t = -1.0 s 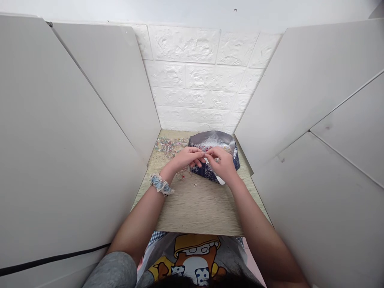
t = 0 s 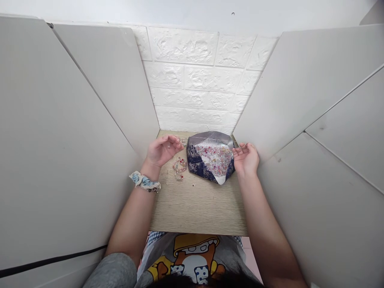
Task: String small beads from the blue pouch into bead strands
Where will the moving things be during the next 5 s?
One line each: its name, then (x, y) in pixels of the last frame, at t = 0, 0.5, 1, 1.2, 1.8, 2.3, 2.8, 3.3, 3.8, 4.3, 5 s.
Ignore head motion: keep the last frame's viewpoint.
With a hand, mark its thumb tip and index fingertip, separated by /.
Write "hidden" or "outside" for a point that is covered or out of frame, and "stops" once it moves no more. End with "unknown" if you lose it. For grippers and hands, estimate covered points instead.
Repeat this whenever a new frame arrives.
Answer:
thin clear beading thread with small beads: (208, 139) (208, 142) (225, 147) (225, 148) (205, 150) (207, 151) (200, 151) (203, 152) (198, 150) (199, 147) (206, 149)
left hand: (168, 135)/(174, 141) (166, 129)/(171, 124) (161, 135)/(162, 124) (156, 128)/(163, 128) (185, 146)/(191, 139) (206, 153)/(206, 158) (199, 155)/(196, 158) (203, 153)/(203, 159) (197, 152)/(196, 157) (195, 149)/(197, 154) (206, 151)/(207, 156)
right hand: (247, 145)/(248, 146) (247, 146)/(246, 147) (245, 146)/(245, 146) (245, 146)/(245, 146) (209, 155)/(207, 157) (211, 152)/(208, 153) (212, 157)/(211, 160) (210, 156)/(210, 160) (205, 157)/(203, 157) (204, 153)/(202, 155) (209, 149)/(208, 149)

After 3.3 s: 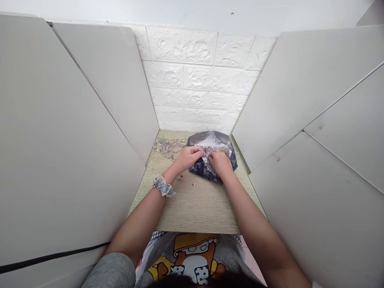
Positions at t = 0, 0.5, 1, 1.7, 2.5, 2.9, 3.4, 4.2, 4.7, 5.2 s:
thin clear beading thread with small beads: (203, 151) (198, 150) (199, 146) (206, 148) (205, 149) (205, 149) (204, 150) (204, 151) (207, 150) (211, 146)
left hand: (203, 153)/(203, 159) (197, 152)/(196, 156) (195, 149)/(197, 154) (206, 151)/(206, 156) (206, 150)/(206, 156) (205, 151)/(206, 157) (204, 152)/(206, 157) (206, 151)/(206, 159) (204, 153)/(203, 159) (181, 149)/(182, 150)
right hand: (210, 156)/(210, 159) (205, 157)/(203, 157) (203, 152)/(202, 154) (209, 149)/(208, 148) (207, 151)/(208, 148) (206, 151)/(207, 149) (206, 153)/(203, 151) (206, 153)/(203, 156) (212, 149)/(210, 151) (248, 144)/(247, 146)

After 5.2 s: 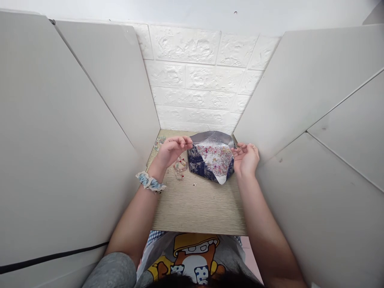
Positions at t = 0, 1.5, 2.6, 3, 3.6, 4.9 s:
thin clear beading thread with small beads: (212, 146) (223, 148) (202, 151) (206, 155) (203, 153) (202, 149)
left hand: (182, 149)/(183, 149) (177, 135)/(178, 145) (204, 150)/(203, 156) (209, 158)/(208, 163) (205, 155)/(205, 157) (204, 152)/(203, 154)
right hand: (249, 144)/(249, 146) (236, 142)/(235, 145) (210, 154)/(219, 149) (203, 156)/(202, 150) (201, 159)/(197, 156) (216, 154)/(213, 153)

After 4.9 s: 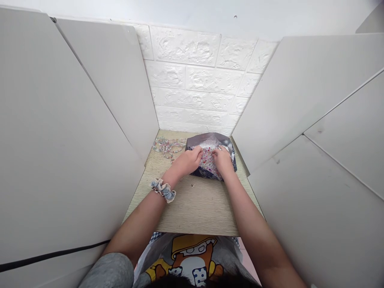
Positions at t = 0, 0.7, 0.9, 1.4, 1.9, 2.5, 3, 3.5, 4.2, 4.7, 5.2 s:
right hand: (215, 155)/(211, 154) (213, 155)/(209, 155) (213, 156)/(210, 157) (213, 148)/(212, 150) (208, 152)/(206, 151) (208, 152)/(208, 151) (207, 153)/(206, 151) (209, 152)/(208, 150) (205, 153)/(205, 152) (205, 156)/(207, 158) (211, 151)/(211, 152)

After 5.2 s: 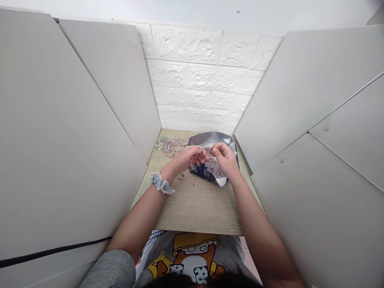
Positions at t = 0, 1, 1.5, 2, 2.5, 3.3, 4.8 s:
thin clear beading thread with small beads: (209, 150) (201, 151) (206, 152) stops
left hand: (204, 151)/(207, 157) (200, 152)/(199, 156) (208, 153)/(209, 159) (209, 153)/(206, 163) (208, 153)/(209, 160) (210, 153)/(209, 159) (208, 152)/(208, 154)
right hand: (213, 150)/(212, 151) (210, 164)/(207, 167) (210, 150)/(208, 152) (209, 151)/(207, 151) (207, 153)/(206, 152) (207, 155)/(208, 156) (210, 151)/(210, 150)

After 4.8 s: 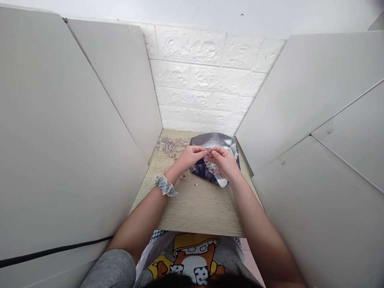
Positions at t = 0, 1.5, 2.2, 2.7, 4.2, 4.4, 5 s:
right hand: (212, 152)/(211, 151) (211, 151)/(211, 151) (210, 152)/(210, 151) (208, 153)/(209, 152) (209, 154)/(207, 157) (210, 154)/(208, 157) (223, 148)/(219, 149)

